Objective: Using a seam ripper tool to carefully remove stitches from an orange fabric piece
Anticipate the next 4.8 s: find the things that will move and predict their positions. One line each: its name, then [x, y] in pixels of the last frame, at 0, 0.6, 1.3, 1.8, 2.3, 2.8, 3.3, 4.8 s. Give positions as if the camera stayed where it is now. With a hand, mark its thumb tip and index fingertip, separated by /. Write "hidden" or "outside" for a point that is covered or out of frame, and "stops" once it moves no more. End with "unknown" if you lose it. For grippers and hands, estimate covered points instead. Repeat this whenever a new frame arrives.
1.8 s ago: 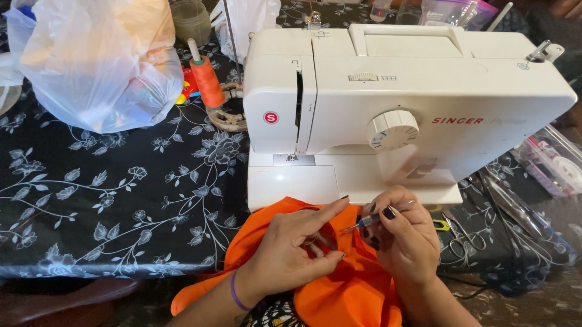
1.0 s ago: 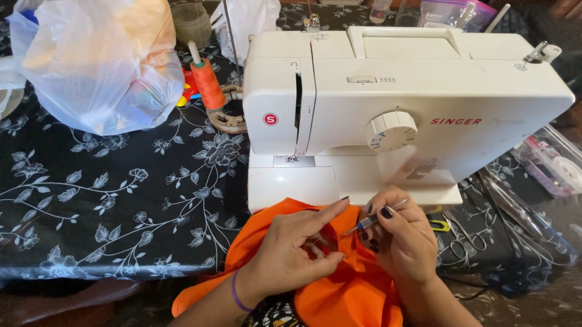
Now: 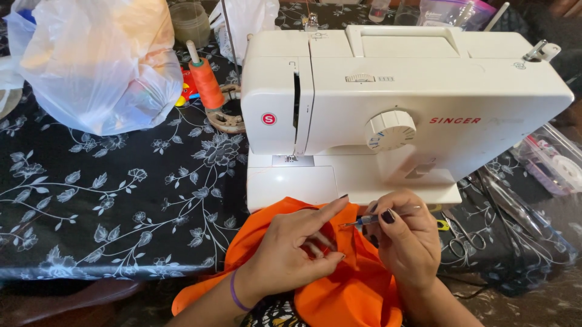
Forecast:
blue and clear seam ripper: [375, 218] [375, 251] [376, 220] [368, 231] [375, 219] stops
right hand: [389, 214]/[379, 213] [388, 244]/[380, 248] [389, 217]/[380, 217] [382, 225]/[373, 226] [389, 215]/[378, 215] [388, 212]/[379, 213] [386, 208]/[377, 209] [385, 213]/[376, 214]

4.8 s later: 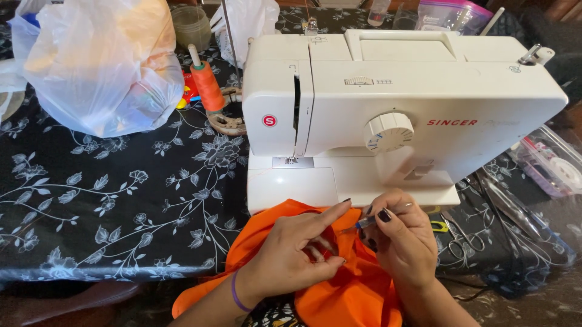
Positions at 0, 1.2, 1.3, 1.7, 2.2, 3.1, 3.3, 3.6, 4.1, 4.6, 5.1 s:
orange fabric piece: [338, 277] [340, 278] [340, 278] [340, 278] [340, 278] [340, 278] [336, 276] [329, 270] [324, 266] [322, 270] [323, 278]
blue and clear seam ripper: [372, 220] [376, 225] [376, 225] [374, 224] [383, 225] [368, 232] [383, 263] [370, 233] hidden hidden hidden
left hand: [338, 257]/[351, 205] [339, 261]/[346, 194] [339, 261]/[346, 194] [338, 260]/[347, 194] [340, 259]/[347, 192] [337, 261]/[350, 199] [337, 256]/[347, 195] [335, 235]/[333, 182] [316, 214]/[323, 193] [316, 209]/[323, 209] [341, 233]/[340, 204]
right hand: [384, 214]/[375, 215] [390, 220]/[379, 223] [389, 220]/[378, 223] [385, 221]/[375, 222] [394, 222]/[385, 223] [379, 228]/[371, 227] [397, 253]/[386, 257] [381, 227]/[363, 231] [361, 225]/[355, 211] [367, 218]/[355, 220] [358, 225]/[351, 234]

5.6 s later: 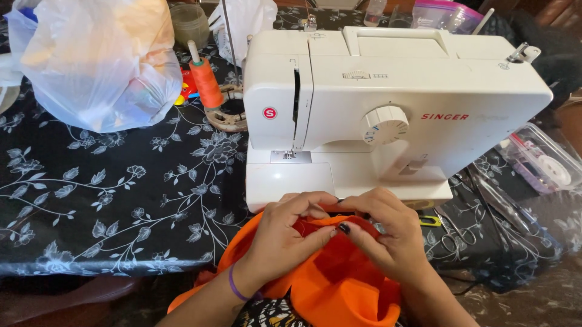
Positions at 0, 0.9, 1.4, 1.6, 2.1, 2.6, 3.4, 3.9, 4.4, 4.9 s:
left hand: [335, 229]/[335, 200] [303, 202]/[306, 203] [320, 225]/[310, 220] [337, 228]/[325, 226] [319, 222]/[324, 229] [227, 194]/[218, 177] [318, 230]/[309, 229] [314, 218]/[291, 215] [317, 229]/[289, 220] [326, 236]/[310, 224]
right hand: [347, 223]/[338, 207] [353, 212]/[352, 225] [350, 213]/[344, 224] [345, 220]/[337, 231] [351, 213]/[344, 225] [365, 203]/[355, 209] [340, 217]/[329, 218] [333, 229]/[330, 213] [352, 208]/[347, 212] [331, 219]/[326, 225]

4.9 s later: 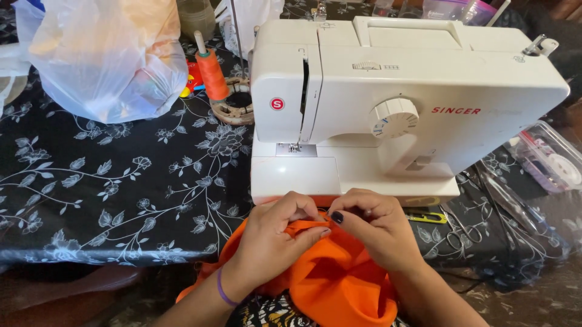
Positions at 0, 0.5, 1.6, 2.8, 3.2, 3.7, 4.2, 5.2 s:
blue and clear seam ripper: hidden hidden hidden hidden hidden [374, 227] [365, 217] [363, 231]
left hand: [330, 229]/[315, 218] [322, 227]/[310, 234] [326, 236]/[332, 224] [327, 231]/[325, 222] [325, 223]/[338, 219] stops
right hand: [335, 213]/[330, 219] [326, 225]/[323, 225] [339, 238]/[340, 206] [338, 214]/[343, 216] [354, 204]/[353, 209] [407, 217]/[379, 222] [377, 214]/[371, 210] [378, 214]/[367, 224]

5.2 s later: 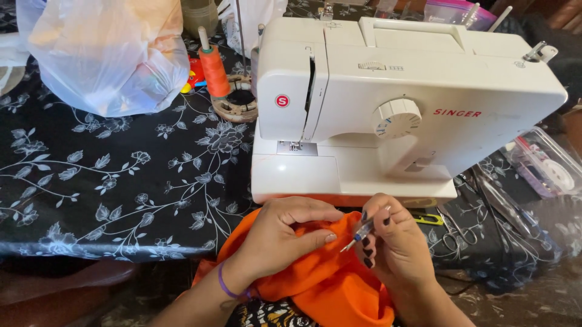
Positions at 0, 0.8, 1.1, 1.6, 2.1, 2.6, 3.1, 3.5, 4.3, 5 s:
blue and clear seam ripper: [366, 229] [369, 220] [367, 220] [373, 217] [368, 215] [357, 230] [360, 245] [335, 296] hidden hidden
left hand: [334, 235]/[341, 216] [336, 238]/[341, 213] [336, 240]/[342, 215] [336, 238]/[342, 215] [338, 239]/[345, 217] [337, 240]/[345, 214] [337, 239]/[343, 211] [327, 211]/[332, 196] [331, 216]/[331, 207] [308, 203]/[311, 190]
right hand: [381, 212]/[369, 222] [379, 214]/[378, 217] [378, 205]/[376, 216] [386, 206]/[381, 213] [379, 201]/[375, 212] [367, 213]/[362, 221] [370, 228]/[361, 234] [336, 292]/[334, 291] [344, 219]/[342, 216] [350, 224]/[341, 225]

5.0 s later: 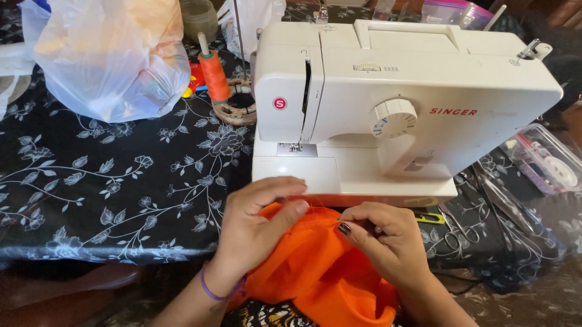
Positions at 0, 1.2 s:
orange fabric piece: [311, 263] [323, 273]
left hand: [304, 204]/[307, 191] [340, 225]/[346, 226]

